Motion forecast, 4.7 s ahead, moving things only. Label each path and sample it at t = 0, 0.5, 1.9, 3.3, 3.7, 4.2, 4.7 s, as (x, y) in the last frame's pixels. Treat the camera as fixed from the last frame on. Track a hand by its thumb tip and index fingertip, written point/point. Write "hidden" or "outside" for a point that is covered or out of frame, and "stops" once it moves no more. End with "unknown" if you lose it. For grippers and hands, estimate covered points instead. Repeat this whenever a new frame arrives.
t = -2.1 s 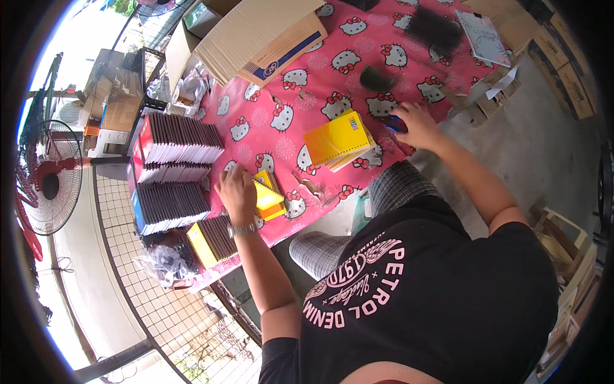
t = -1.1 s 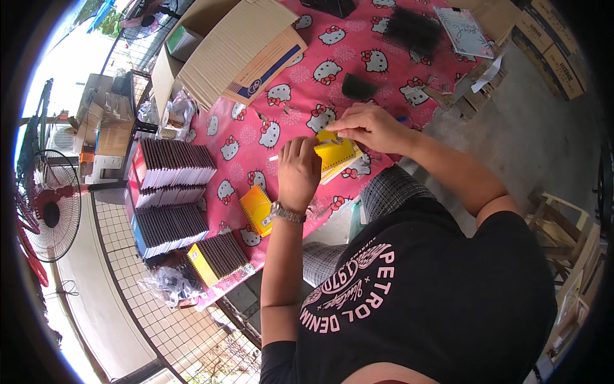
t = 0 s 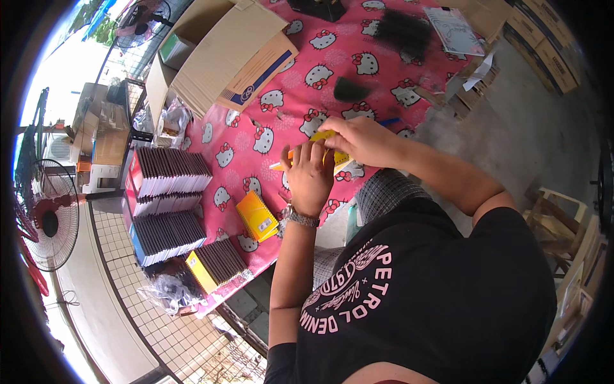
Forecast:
blue-handled pliers: (387, 125) (387, 125) (387, 125) (299, 185) (368, 136) (374, 141) (374, 141)
dark green rubber pad: (351, 89) (344, 87) (311, 126) (350, 91) stops
yellow notebook: (312, 156) (310, 156) (312, 150) (300, 134) (243, 206) (254, 216) (254, 216)
yellow notebook: (324, 157) (324, 157) (324, 157) (324, 157) (324, 157) (313, 147) (305, 148)
black spiral coil: (351, 148) (356, 148) (307, 144) (291, 131) hidden hidden hidden
black spiral coil: hidden hidden hidden hidden hidden (391, 51) (345, 144)
left hand: (328, 153)/(323, 141) (319, 157)/(312, 146) (292, 153)/(287, 145) (282, 160)/(280, 153) (242, 220)/(238, 218) (323, 179)/(318, 163) (306, 165)/(308, 151)
right hand: (328, 144)/(322, 126) (340, 103)/(342, 83) (326, 131)/(313, 127) (311, 188)/(301, 173) (369, 143)/(366, 124) (382, 60)/(385, 50) (342, 142)/(330, 136)

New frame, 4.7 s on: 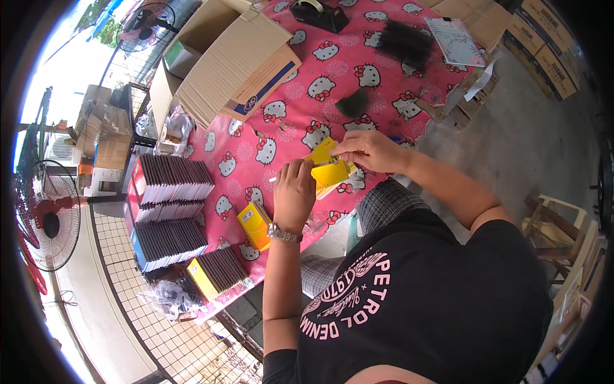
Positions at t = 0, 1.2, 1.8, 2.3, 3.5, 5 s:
blue-handled pliers: (377, 160) (377, 160) (377, 160) (377, 160) (372, 156) (383, 147)
dark green rubber pad: (353, 104) (353, 104) (331, 144) (319, 148) (362, 107) (362, 107)
yellow notebook: (312, 169) (307, 173) (318, 168) (313, 166) (305, 153) (254, 229)
yellow notebook: (331, 171) (331, 171) (331, 171) (331, 171) (331, 171) (308, 172)
black spiral coil: (347, 156) (349, 164) (336, 163) (317, 162) (296, 145) hidden
left hand: (308, 177)/(311, 163) (333, 173)/(327, 160) (321, 172)/(309, 164) (305, 170)/(295, 160) (285, 172)/(285, 168) (317, 185)/(309, 166)
right hand: (344, 155)/(333, 148) (333, 145)/(333, 132) (351, 151)/(322, 150) (336, 149)/(306, 150) (368, 174)/(368, 143) (401, 64)/(401, 54)

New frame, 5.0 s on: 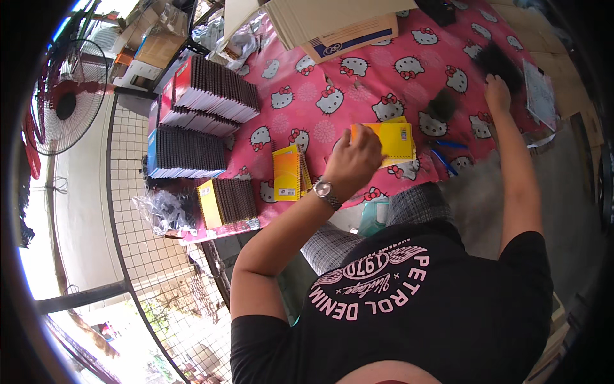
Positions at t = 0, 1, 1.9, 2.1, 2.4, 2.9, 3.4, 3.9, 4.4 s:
dark green rubber pad: (442, 105) (442, 105) (442, 105) (442, 105) (439, 105) (418, 126) (400, 120) (392, 120) (444, 104)
yellow notebook: (386, 141) (393, 138) (398, 143) (398, 142) (401, 141) (396, 141) (390, 136) (387, 137) (382, 126)
black spiral coil: (491, 81) (414, 137) (416, 144) (410, 145) (411, 150) (397, 138) (385, 133) (380, 132) (372, 110)
left hand: (371, 156)/(371, 135) (370, 140)/(377, 129) (394, 143)/(396, 128) (391, 145)/(393, 132) (390, 143)/(389, 132) (380, 141)/(374, 128) (363, 134)/(360, 124) (366, 133)/(360, 122) (350, 128)/(350, 123)
right hand: (485, 84)/(488, 76) (408, 135)/(401, 124) (399, 142)/(405, 120) (397, 145)/(400, 127) (427, 117)/(426, 98) (417, 134)/(393, 122) (400, 131)/(379, 120) (397, 128)/(383, 116) (430, 173)/(438, 145)

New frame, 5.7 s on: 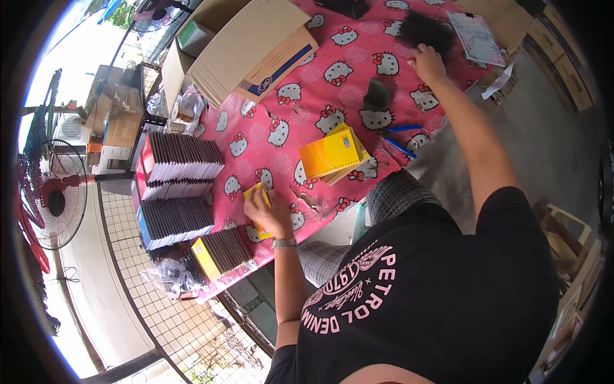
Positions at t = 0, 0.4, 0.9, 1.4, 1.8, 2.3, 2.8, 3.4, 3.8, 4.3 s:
blue-handled pliers: (397, 138) (397, 138) (397, 138) (397, 138) (397, 138) (397, 138) (397, 138) (397, 138) (397, 138) (313, 194)
dark green rubber pad: (378, 94) (378, 94) (378, 94) (378, 94) (378, 94) (351, 121) (335, 138) (329, 143) (375, 94) (375, 94)
yellow notebook: (329, 154) (327, 151) (322, 149) (324, 154) (325, 155) (324, 156) (325, 156) (328, 156) (327, 148) (327, 137)
black spiral coil: hidden (415, 46) (360, 130) (359, 142) (357, 147) (350, 148) (331, 150) (328, 151) (321, 140) (321, 133)
left hand: (278, 195)/(265, 186) (339, 172)/(342, 162) (329, 145)/(326, 138) (329, 148)/(325, 140) (337, 152)/(332, 140) (331, 155)/(321, 146) (318, 155)/(305, 148) (317, 159)/(306, 148) (305, 155)/(300, 149) (305, 157)/(302, 148)
right hand: (412, 58)/(413, 52) (410, 52)/(406, 45) (346, 133)/(338, 127) (338, 147)/(340, 136) (340, 143)/(337, 129) (356, 129)/(336, 125) (345, 139)/(329, 133) (335, 147)/(318, 143) (383, 125)/(384, 100) (334, 185)/(323, 157)

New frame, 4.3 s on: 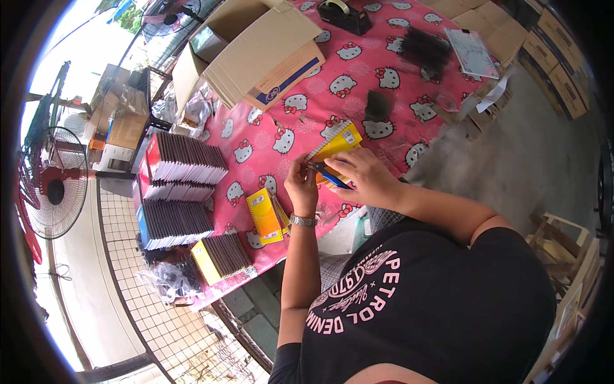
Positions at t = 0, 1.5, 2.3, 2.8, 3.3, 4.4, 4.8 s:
blue-handled pliers: (331, 176) (423, 120) stops
dark green rubber pad: (379, 104) (379, 104) (379, 104) (379, 104) (360, 135) (328, 139) (323, 141)
yellow notebook: (334, 144) (265, 209) stops
black spiral coil: hidden (374, 137) (363, 153) (361, 154) (357, 157) (337, 154) (334, 154)
left hand: (312, 162)/(309, 154) (332, 165)/(337, 154) (338, 159)/(334, 149) (345, 160)/(342, 151) (344, 164)/(333, 156) (323, 161)/(309, 153) (325, 162)/(310, 156)
right hand: (341, 187)/(332, 160) (365, 138)/(356, 133) (352, 160)/(350, 148) (350, 138)/(348, 126) (359, 148)/(344, 145) (336, 150)/(316, 151) (331, 151)/(313, 152)

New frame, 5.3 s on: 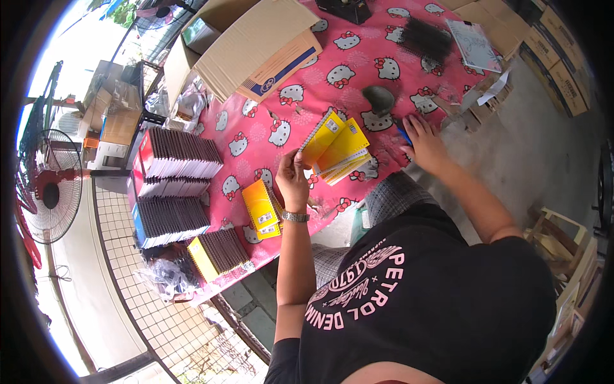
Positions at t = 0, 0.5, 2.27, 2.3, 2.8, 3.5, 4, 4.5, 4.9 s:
blue-handled pliers: (404, 134) (320, 174) (409, 131) stops
yellow notebook: (321, 137) (318, 133) (261, 204) stops
yellow notebook: (343, 145) (343, 145) (352, 135) (353, 133) (335, 142) (337, 141) (339, 147) (334, 152) (314, 165)
black spiral coil: hidden hidden (415, 61) (414, 61) (370, 149) (361, 137) (360, 139) stops
left hand: (300, 154)/(300, 150) (300, 158)/(301, 152) (346, 171)/(349, 160) (343, 170)/(347, 159) (331, 136)/(326, 130) (335, 145)/(330, 140) (336, 144)/(330, 139) (347, 150)/(326, 140) (346, 146)/(326, 141)
right hand: (402, 144)/(405, 115) (331, 181)/(319, 153) (414, 65)/(412, 60) (414, 64)/(412, 60) (345, 145)/(339, 127) (351, 138)/(343, 132) stops

